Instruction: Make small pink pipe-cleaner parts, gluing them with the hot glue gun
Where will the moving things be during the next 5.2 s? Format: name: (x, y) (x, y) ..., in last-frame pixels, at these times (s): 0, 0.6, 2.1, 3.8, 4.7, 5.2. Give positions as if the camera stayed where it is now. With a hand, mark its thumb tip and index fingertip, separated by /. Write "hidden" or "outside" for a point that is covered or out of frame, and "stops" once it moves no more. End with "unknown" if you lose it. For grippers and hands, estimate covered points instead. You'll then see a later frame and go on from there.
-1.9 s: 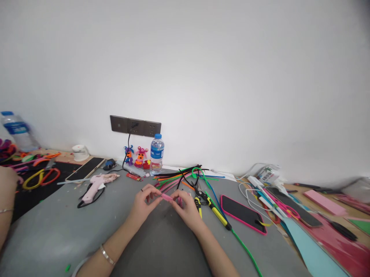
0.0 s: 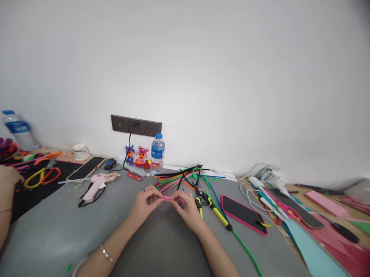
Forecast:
pink hot glue gun: (98, 183) (98, 183) (98, 183) (173, 173) (193, 209) (185, 213)
folded pink pipe-cleaner piece: (167, 199) (167, 198) (166, 193) hidden (161, 191) (164, 195)
left hand: (163, 197)/(162, 200) (163, 198)/(163, 198) (148, 182)/(153, 185) (159, 190)/(158, 190) (158, 192)/(161, 192) (160, 195)/(165, 194)
right hand: (171, 200)/(170, 203) (171, 200)/(170, 202) (134, 182)/(129, 186) (162, 185)/(159, 188) (194, 216)/(182, 219) (182, 224)/(172, 223)

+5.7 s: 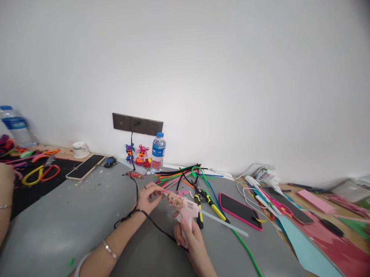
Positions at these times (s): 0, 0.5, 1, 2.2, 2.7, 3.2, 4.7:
pink hot glue gun: (187, 209) (187, 210) (189, 210) (190, 209) (194, 198) (110, 168) (78, 201)
right hand: (182, 218)/(175, 221) (182, 218)/(175, 223) (184, 216)/(176, 222) (185, 214)/(177, 220) (197, 200)/(186, 209) (111, 182)/(118, 163) (189, 173)/(186, 173)

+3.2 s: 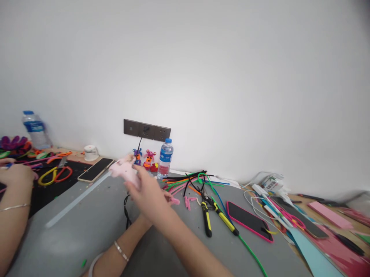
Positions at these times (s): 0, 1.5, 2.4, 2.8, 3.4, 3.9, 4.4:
pink hot glue gun: (125, 170) (92, 202) stops
short pink pipe-cleaner piece: (193, 199) (193, 199) (196, 187) (186, 195) (184, 198) (183, 200) (181, 201)
left hand: (172, 196)/(172, 199) (171, 199)/(172, 199) (171, 200)/(173, 201) (173, 202)/(174, 203) (175, 203)/(174, 204) (176, 206)/(175, 205) (177, 206)/(176, 207)
right hand: (125, 184)/(131, 166) (197, 178)/(193, 179) (195, 188)/(196, 185) (185, 195)/(185, 194) (183, 196)/(185, 198) (181, 199)/(183, 199) (180, 202)/(180, 200)

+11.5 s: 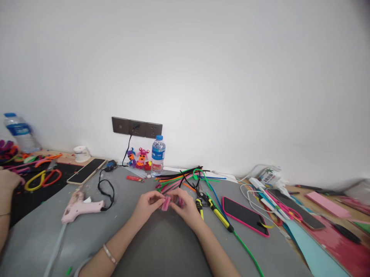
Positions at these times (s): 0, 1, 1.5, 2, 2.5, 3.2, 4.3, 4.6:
left hand: (166, 200)/(165, 200) (162, 199)/(163, 201) (161, 199)/(162, 199) (163, 201)/(163, 201) (163, 201)/(163, 203) (164, 202)/(165, 202) (161, 204)/(163, 203) (162, 204)/(163, 208)
right hand: (169, 202)/(167, 196) (180, 194)/(174, 193) (178, 195)/(172, 193) (175, 198)/(166, 195) (176, 200)/(166, 195) (173, 202)/(163, 198) (170, 203)/(169, 201) (169, 201)/(172, 206)

